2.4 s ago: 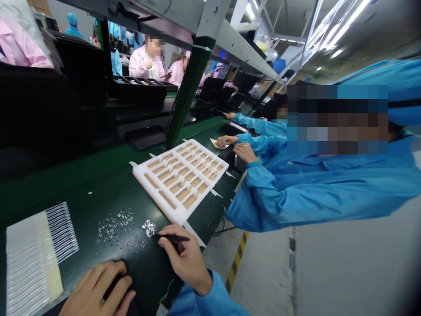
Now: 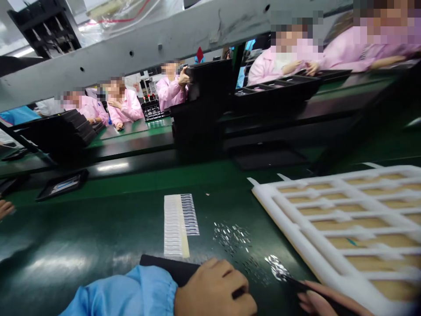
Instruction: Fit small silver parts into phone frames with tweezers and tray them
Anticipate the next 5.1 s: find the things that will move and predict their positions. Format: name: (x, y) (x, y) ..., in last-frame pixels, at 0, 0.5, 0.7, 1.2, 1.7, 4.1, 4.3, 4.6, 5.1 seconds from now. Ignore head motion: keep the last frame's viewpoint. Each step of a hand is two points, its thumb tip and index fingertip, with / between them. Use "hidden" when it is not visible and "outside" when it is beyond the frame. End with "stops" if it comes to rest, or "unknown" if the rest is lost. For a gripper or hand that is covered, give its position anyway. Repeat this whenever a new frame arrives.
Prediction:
black tweezers: hidden hidden hidden (339, 302) (343, 305) hidden (350, 309) (334, 295) (339, 291)
left hand: outside/(248, 303) outside/(247, 303) outside/(247, 304) (248, 300)/(253, 306) (262, 303)/(257, 300) outside/(292, 298) (349, 298)/(347, 278) outside outside

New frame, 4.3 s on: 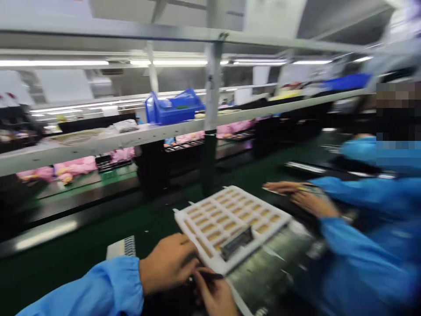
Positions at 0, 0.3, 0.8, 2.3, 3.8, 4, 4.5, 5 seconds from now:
black tweezers: (208, 276) (208, 274) (207, 269) (206, 287) (178, 305) (177, 309) outside (185, 307)
phone frame with blue strips: (237, 243) (240, 242) (234, 221) outside outside outside outside outside
left hand: (197, 266)/(198, 256) (235, 233)/(230, 222) (234, 219)/(229, 212) (145, 307)/(156, 301) (156, 308)/outside (157, 306)/(160, 315) (143, 309)/(154, 306) (133, 271)/(135, 275)
right hand: (195, 269)/(192, 274) (191, 261)/(193, 267) (193, 262)/(194, 268) (193, 281)/(194, 285) (167, 306)/(162, 300) (167, 309)/(161, 300) outside/(157, 308) (175, 303)/(169, 300)

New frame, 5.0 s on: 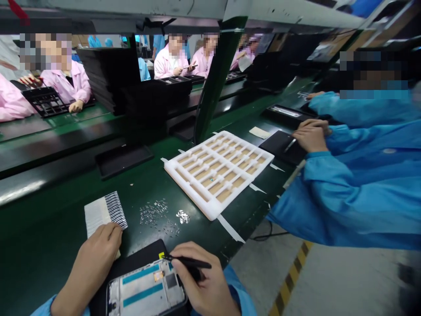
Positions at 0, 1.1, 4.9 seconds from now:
black tweezers: (189, 262) (178, 276) (194, 220)
phone frame with blue strips: (145, 289) (148, 292) (94, 172)
left hand: (118, 234)/(121, 234) (146, 281)/(147, 268) (164, 261)/(164, 239)
right hand: (178, 260)/(170, 259) (169, 262)/(161, 270) (181, 217)/(180, 220)

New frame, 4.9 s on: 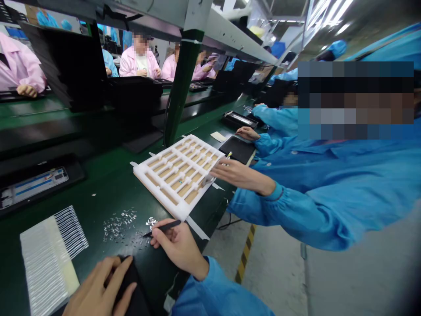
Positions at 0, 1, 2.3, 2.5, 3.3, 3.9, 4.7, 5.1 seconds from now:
black tweezers: (164, 228) (175, 232) (177, 238) (176, 238) (173, 242) (174, 241) (175, 238) (173, 237)
left hand: (131, 283)/(132, 256) (129, 266)/(131, 238) (130, 268)/(130, 237) (130, 269)/(130, 238) (130, 269)/(130, 238) (130, 268)/(130, 238) (130, 267)/(130, 238) (137, 280)/(142, 247)
right hand: (150, 229)/(150, 230) (166, 231)/(162, 229) (168, 238)/(163, 237) (168, 237)/(163, 237) (164, 243)/(159, 242) (165, 242)/(161, 241) (166, 239)/(161, 237) (163, 239)/(159, 237)

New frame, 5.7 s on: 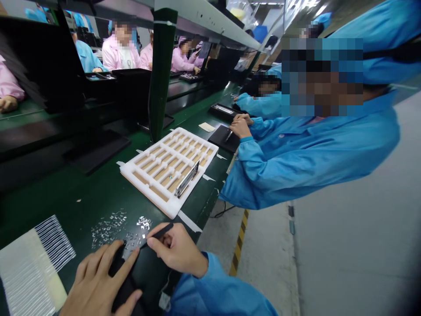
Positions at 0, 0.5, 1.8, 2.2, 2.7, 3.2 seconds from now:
right hand: (147, 240)/(146, 241) (157, 236)/(152, 233) (156, 239)/(150, 237) (155, 239)/(150, 238) (147, 242)/(151, 244) (151, 238)/(150, 235)

